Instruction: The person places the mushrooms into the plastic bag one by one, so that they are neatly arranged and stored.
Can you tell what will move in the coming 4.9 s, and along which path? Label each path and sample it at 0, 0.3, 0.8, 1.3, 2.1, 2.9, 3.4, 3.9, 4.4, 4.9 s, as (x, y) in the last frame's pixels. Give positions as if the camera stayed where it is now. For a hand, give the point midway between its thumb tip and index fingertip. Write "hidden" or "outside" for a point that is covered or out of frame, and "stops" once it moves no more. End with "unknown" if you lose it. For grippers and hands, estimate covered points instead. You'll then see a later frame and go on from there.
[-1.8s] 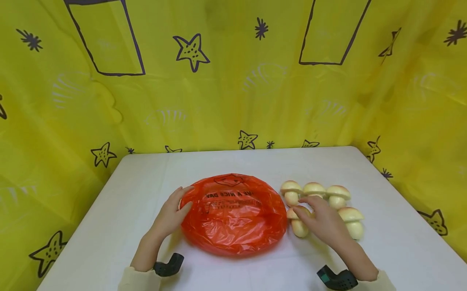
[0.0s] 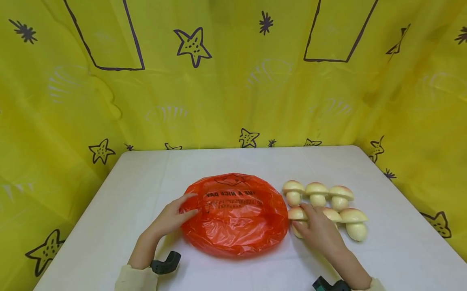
cream toy mushroom with reddish cap: (298, 220) (297, 219) (298, 219) (302, 217) (299, 197) (274, 192) (263, 191) (247, 189) (234, 188) (222, 187)
right hand: (300, 213) (298, 212) (298, 213) (300, 209) (298, 189) (273, 185) (262, 184) (247, 181) (232, 180) (221, 180)

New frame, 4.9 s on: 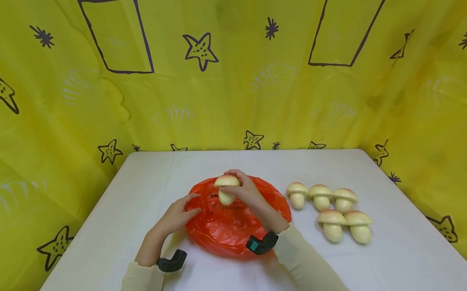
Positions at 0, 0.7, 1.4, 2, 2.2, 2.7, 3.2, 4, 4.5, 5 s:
cream toy mushroom with reddish cap: (227, 188) (221, 193) (217, 197) (215, 195) (214, 195) (215, 196) (219, 197) stops
right hand: (226, 180) (219, 187) (217, 189) (216, 188) (215, 188) (216, 188) (222, 187) (235, 189) (246, 191) (269, 188)

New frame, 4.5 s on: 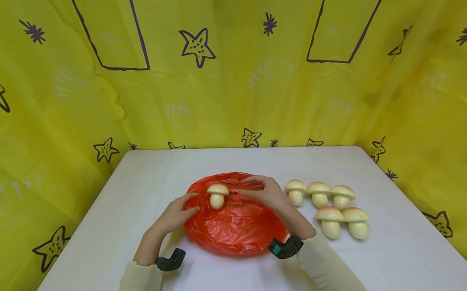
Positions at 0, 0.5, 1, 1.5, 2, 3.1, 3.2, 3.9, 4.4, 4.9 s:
right hand: (245, 189) (268, 186) (287, 187) (315, 189) (332, 196) (333, 216) (331, 216) (324, 215) (319, 215) (316, 216)

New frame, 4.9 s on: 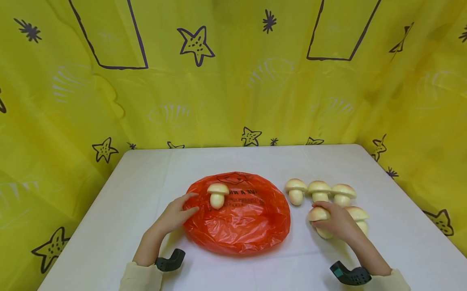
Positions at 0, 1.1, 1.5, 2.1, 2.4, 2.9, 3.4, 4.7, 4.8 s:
cream toy mushroom with reddish cap: (321, 221) (320, 218) (319, 216) (313, 212) (305, 207) (289, 201) (276, 199) (249, 196) (247, 196)
right hand: (316, 216) (316, 210) (315, 207) (308, 203) (300, 198) (284, 193) (272, 192) (245, 189) (243, 189)

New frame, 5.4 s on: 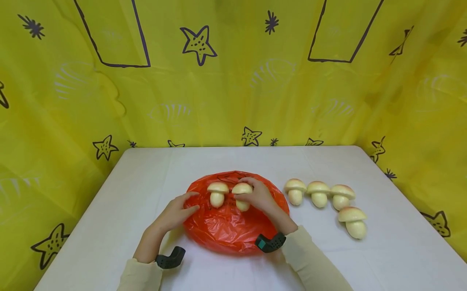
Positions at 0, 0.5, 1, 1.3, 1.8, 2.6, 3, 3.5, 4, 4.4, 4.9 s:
right hand: (240, 189) (238, 189) (238, 189) (237, 189) (236, 187) (235, 188) (237, 189) (243, 188) (255, 186) (267, 184) (278, 183)

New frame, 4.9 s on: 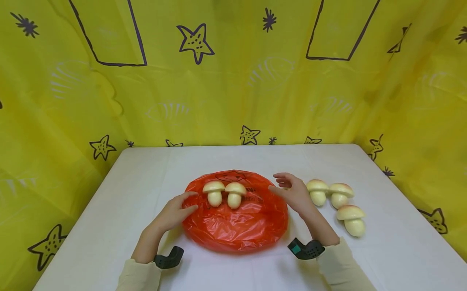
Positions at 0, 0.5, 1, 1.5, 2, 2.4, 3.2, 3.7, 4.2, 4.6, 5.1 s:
right hand: (276, 182) (284, 181) (291, 182) (302, 184) (314, 182) (328, 184) (354, 194) (356, 205) (353, 212) (349, 213) (345, 214)

